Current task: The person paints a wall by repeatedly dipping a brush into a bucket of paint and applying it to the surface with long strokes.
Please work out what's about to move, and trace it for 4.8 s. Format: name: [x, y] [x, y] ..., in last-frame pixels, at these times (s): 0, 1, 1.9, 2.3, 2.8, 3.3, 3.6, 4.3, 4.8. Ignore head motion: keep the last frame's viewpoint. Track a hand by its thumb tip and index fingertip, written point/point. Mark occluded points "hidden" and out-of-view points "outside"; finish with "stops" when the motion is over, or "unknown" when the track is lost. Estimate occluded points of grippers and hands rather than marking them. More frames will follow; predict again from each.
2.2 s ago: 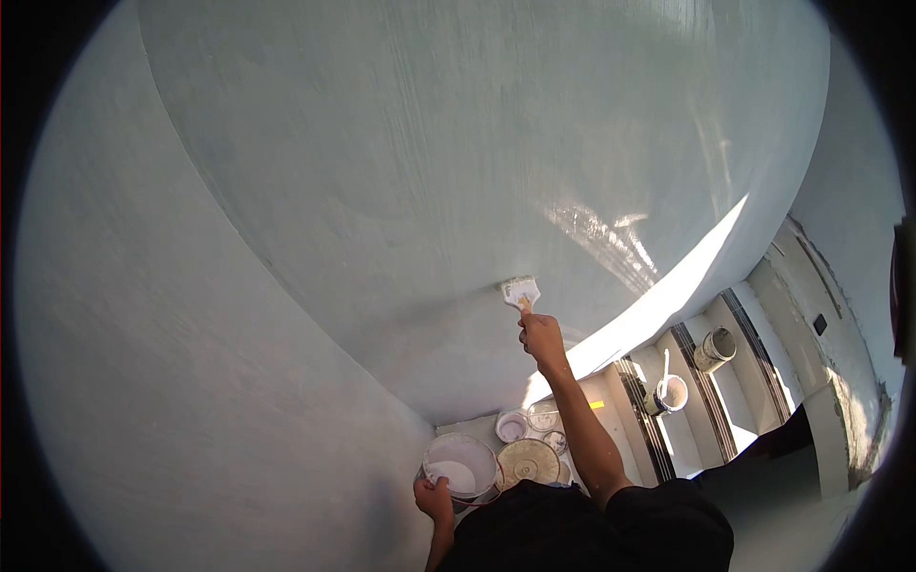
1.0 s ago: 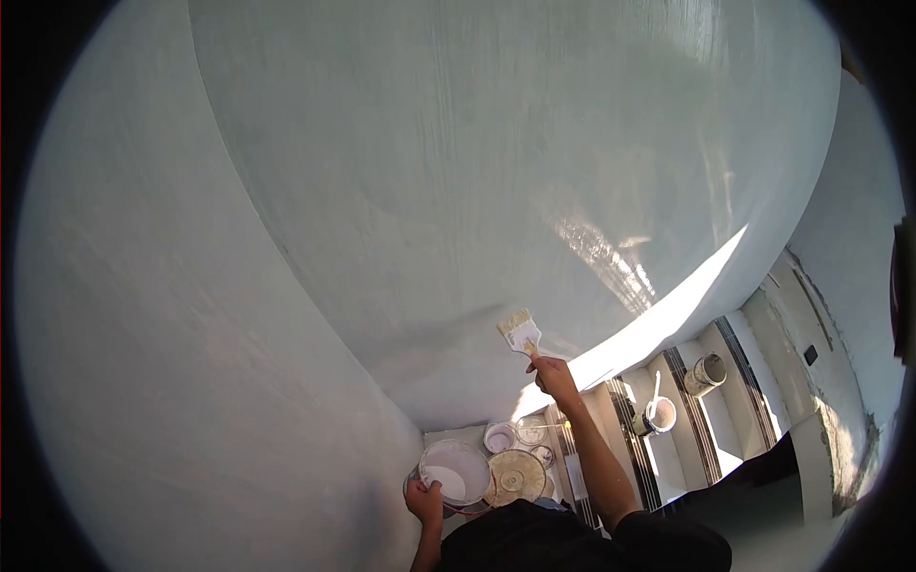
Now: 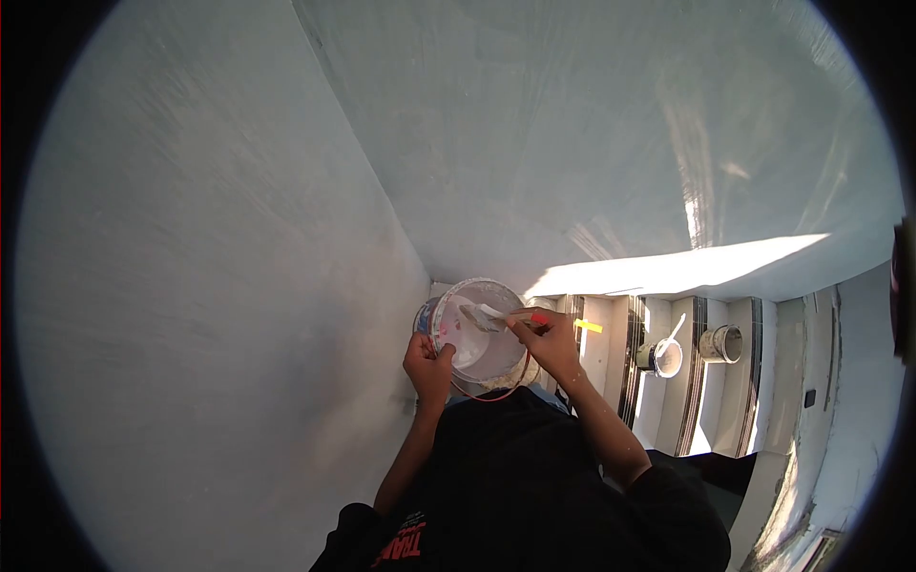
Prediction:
white paintbrush with red-tipped handle: [494, 319] [512, 324] [521, 210] [510, 152] [507, 207] [516, 113] [516, 223] [509, 160] [507, 86]
blue and white paint bucket: [474, 333] [524, 343] [477, 298] [441, 333] [417, 366] [425, 369] [428, 372] stops
left hand: [448, 344]/[432, 352] [512, 361]/[501, 371] [457, 314]/[446, 325] [428, 346]/[419, 357] [407, 381]/[399, 391] [416, 385]/[405, 392] [419, 388]/[408, 395] [422, 383]/[413, 391] [425, 381]/[414, 389]
right hand: [509, 323]/[515, 319] [509, 326]/[517, 329] [527, 208]/[530, 213] [522, 161]/[529, 159] [512, 220]/[518, 216] [527, 135]/[519, 117] [522, 231]/[525, 225] [521, 172]/[519, 161] [524, 89]/[527, 82]

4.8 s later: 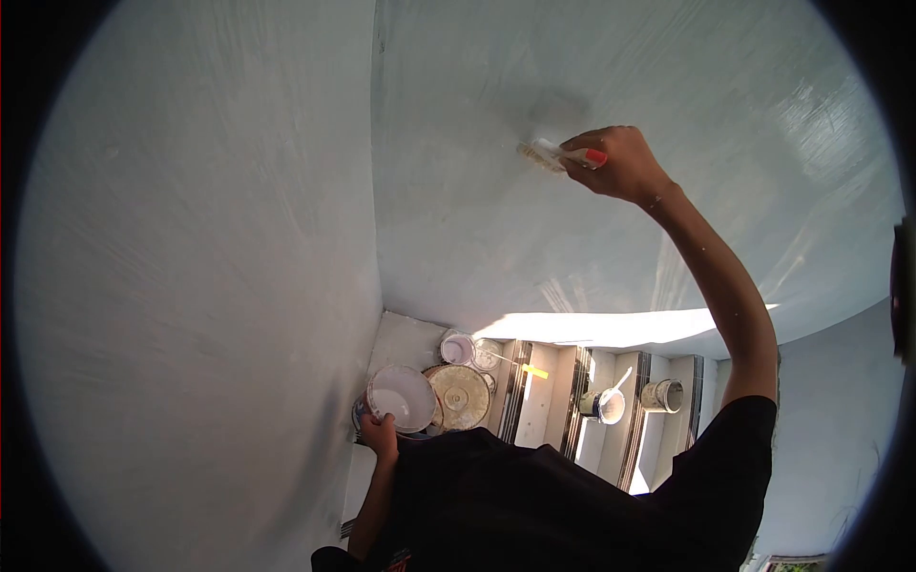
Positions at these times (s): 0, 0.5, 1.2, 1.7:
white paintbrush with red-tipped handle: [554, 154] [512, 253] [548, 230] [576, 213]
right hand: [570, 162]/[572, 156] [526, 264]/[529, 258] unknown

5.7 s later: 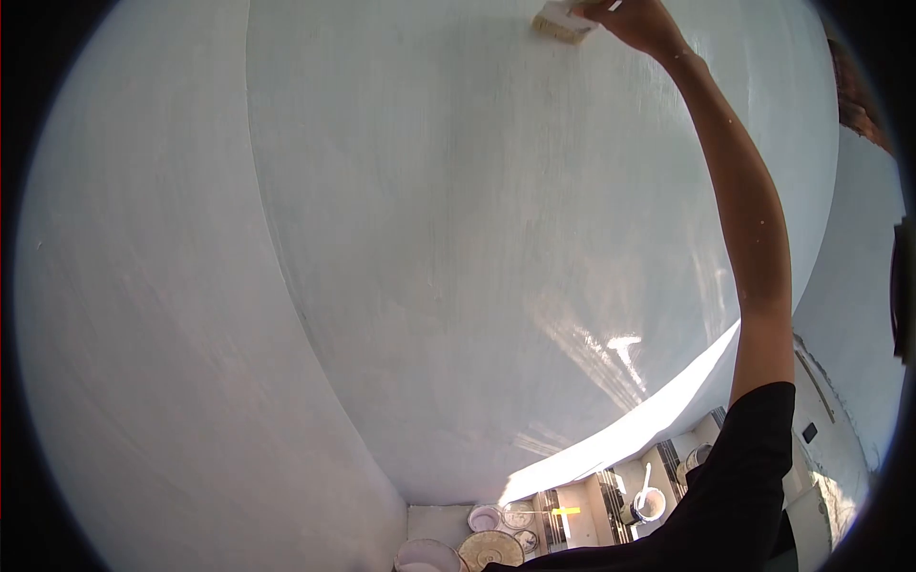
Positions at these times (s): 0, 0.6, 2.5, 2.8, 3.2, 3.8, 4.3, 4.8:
white paintbrush with red-tipped handle: [572, 17] [506, 381] [439, 121] [450, 378] [451, 185] [452, 289] [442, 228] [457, 114]
right hand: [586, 5]/outside [513, 404]/[501, 393] [437, 148]/[422, 135] [458, 393]/[447, 385] [451, 176]/[441, 168] [458, 318]/[443, 306] [443, 223]/[441, 211] [454, 75]/[449, 70]

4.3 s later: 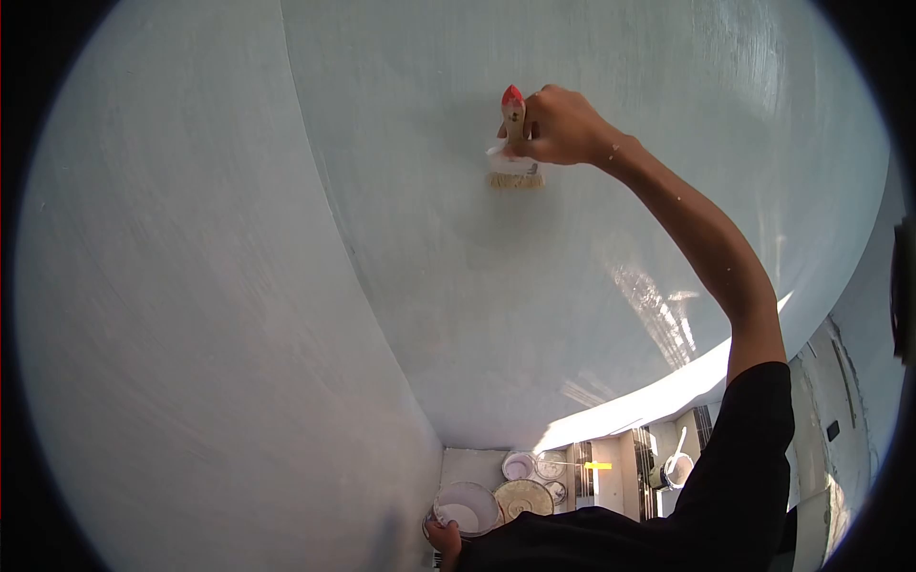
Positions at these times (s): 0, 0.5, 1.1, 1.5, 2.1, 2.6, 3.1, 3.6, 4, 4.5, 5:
white paintbrush with red-tipped handle: [514, 153] [533, 33] [517, 382] [532, 448] [529, 494] [509, 485] [543, 459] [521, 454] [504, 427] [498, 408] [519, 395]
blue and white paint bucket: [465, 512] [464, 513] [462, 516] [461, 518] [496, 501] [519, 492] [514, 474] [516, 462] [494, 448] [480, 431] [499, 423]
left hand: [452, 524]/[437, 526] [450, 525]/[436, 527] [451, 530]/[436, 531] [446, 526]/[433, 526] [477, 510]/[463, 510] [506, 505]/[493, 504] [495, 490]/[480, 491] [497, 476]/[481, 478] [472, 459]/[457, 463] [449, 444]/[435, 446] [467, 437]/[452, 437]
right hand: [516, 147]/[512, 135] outside [520, 399]/[511, 390] [547, 438]/[543, 440] [532, 495]/[527, 492] [509, 484]/[505, 479] [561, 458]/[553, 453] [524, 460]/[518, 458] [513, 432]/[507, 431] [514, 404]/[506, 403] [528, 396]/[521, 392]

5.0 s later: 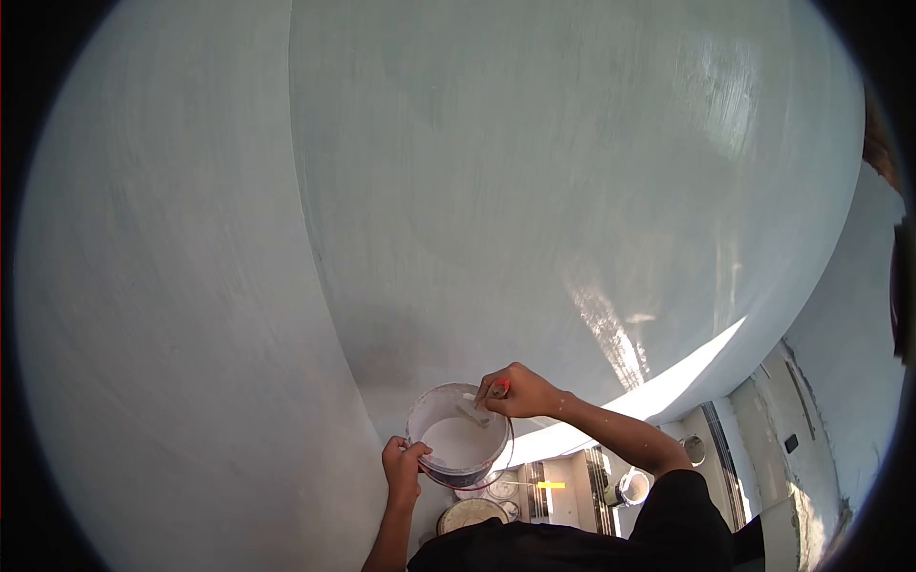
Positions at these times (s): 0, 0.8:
white paintbrush with red-tipped handle: [479, 405] [628, 124]
right hand: [489, 405]/[482, 402] [652, 111]/[645, 109]

